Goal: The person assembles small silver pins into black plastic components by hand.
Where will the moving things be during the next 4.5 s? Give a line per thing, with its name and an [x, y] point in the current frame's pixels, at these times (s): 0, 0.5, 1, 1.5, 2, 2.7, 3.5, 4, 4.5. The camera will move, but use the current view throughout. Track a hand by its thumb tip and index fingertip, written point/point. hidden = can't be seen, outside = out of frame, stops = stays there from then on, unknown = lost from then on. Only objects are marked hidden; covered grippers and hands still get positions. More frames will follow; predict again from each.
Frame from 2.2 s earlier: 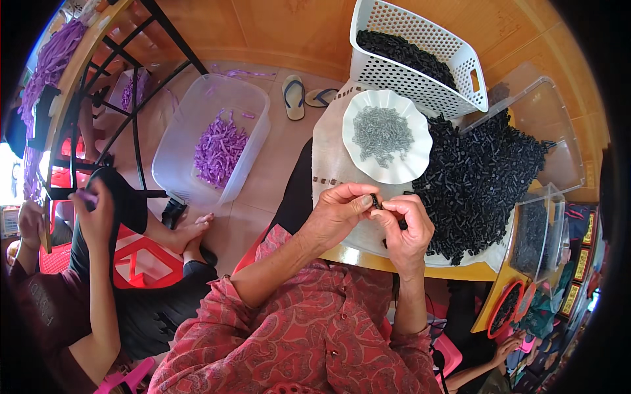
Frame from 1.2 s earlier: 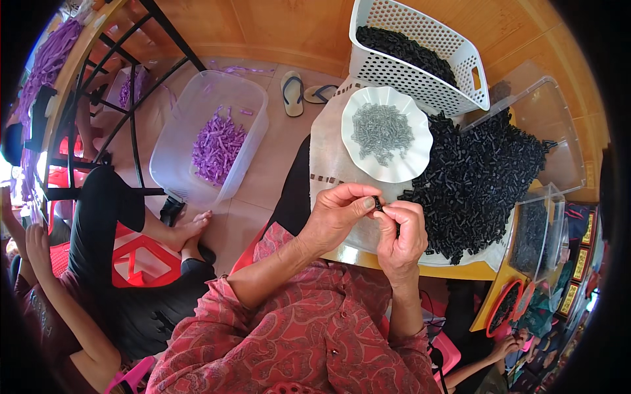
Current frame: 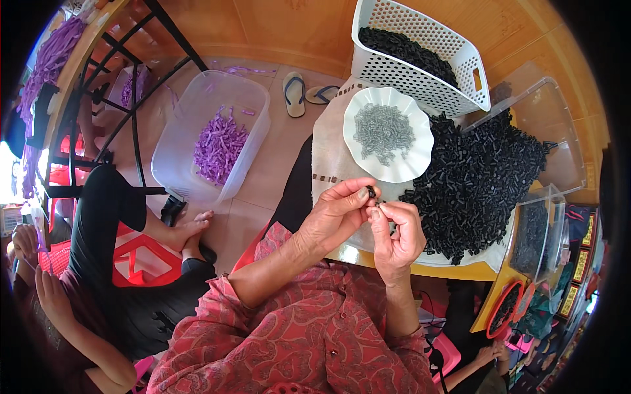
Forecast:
black plastic housing: [371, 191] [374, 194] [374, 195] [374, 195] [373, 193] [376, 197] [380, 208] [385, 210] [385, 212]
left hand: [362, 193]/[371, 180] [364, 196]/[373, 183] [366, 197]/[374, 184] [367, 198]/[375, 186] [364, 194]/[373, 183] [366, 199]/[374, 187] [373, 205]/[382, 184] [376, 228]/[389, 191] [379, 233]/[388, 195]
right hand: [375, 211]/[384, 208] [378, 208]/[385, 204] [378, 208]/[385, 204] [378, 208]/[383, 206] [380, 208]/[383, 204] [381, 210]/[386, 207] [373, 219]/[390, 192] [375, 223]/[389, 204] [378, 222]/[391, 207]

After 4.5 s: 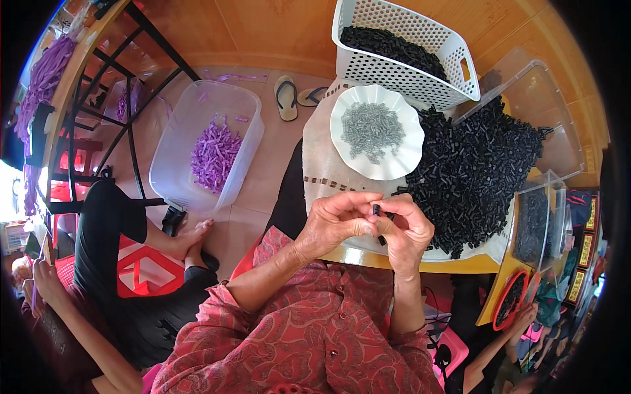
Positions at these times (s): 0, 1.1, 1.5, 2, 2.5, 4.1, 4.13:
left hand: [371, 231]/[379, 192] [375, 152]/[377, 142] [404, 29]/[395, 27] [377, 164]/[382, 158] [366, 208]/[371, 200] [368, 213]/[377, 206] [368, 213]/[377, 206]
right hand: [369, 220]/[381, 205] [377, 225]/[384, 216] [334, 251]/[331, 246] [396, 233]/[401, 230] [409, 213]/[416, 208] [384, 217]/[381, 216] [384, 218]/[380, 216]

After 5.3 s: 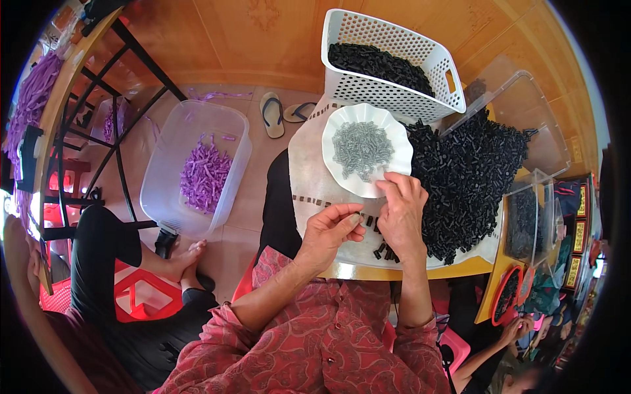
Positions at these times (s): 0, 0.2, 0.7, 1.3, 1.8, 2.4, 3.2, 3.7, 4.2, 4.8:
right hand: [392, 207]/[382, 182] [396, 205]/[388, 181] [395, 186]/[385, 168] [389, 196]/[384, 184] [371, 205]/[376, 189] [369, 201]/[370, 195] [373, 220]/[373, 211] [375, 223]/[375, 214] [368, 226]/[368, 215] [365, 223]/[367, 214]

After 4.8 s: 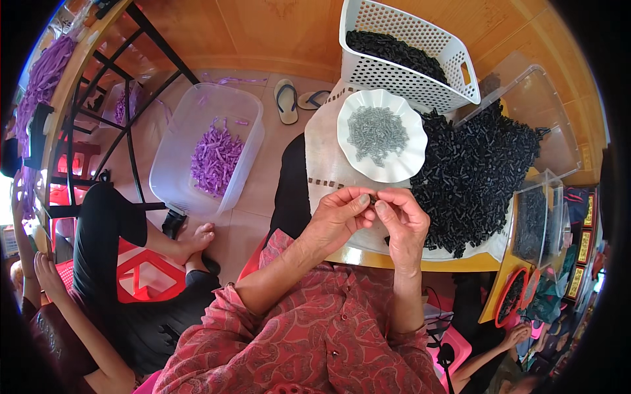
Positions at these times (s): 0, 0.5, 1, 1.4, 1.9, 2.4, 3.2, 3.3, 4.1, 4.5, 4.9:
black plastic housing: [373, 199] [376, 203] [374, 213] [375, 218] [379, 223] [374, 217] stops
left hand: [363, 199]/[373, 193] [363, 198]/[375, 196] [366, 210]/[376, 204] [368, 213]/[377, 210] [372, 220]/[380, 217] [367, 212]/[377, 209] unknown
right hand: [377, 207]/[380, 198] [378, 212]/[384, 203] [377, 219]/[381, 215] [381, 226]/[382, 220] [381, 232]/[386, 226] [412, 250]/[417, 243] [409, 229]/[410, 219] [414, 228]/[416, 218] [393, 227]/[398, 231] [409, 215]/[403, 216] [413, 217]/[406, 206]

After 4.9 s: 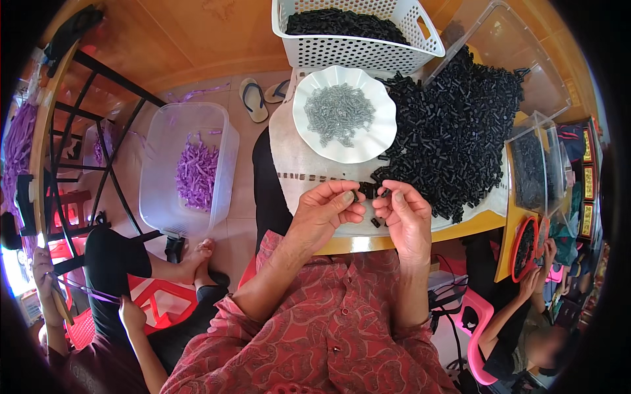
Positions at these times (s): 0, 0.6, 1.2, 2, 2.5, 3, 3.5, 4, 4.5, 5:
small black plastic insert: [386, 193] [371, 203] [360, 203] [357, 202] [357, 200] [353, 198] [352, 195] hidden hidden hidden
right hand: [396, 192]/[387, 183] [380, 205]/[377, 196] [365, 209]/[368, 199] [362, 210]/[364, 202] [359, 210]/[362, 205] [357, 208]/[359, 201] [356, 205]/[357, 200] [356, 204]/[362, 202] [355, 204]/[360, 199] [354, 202]/[363, 187]

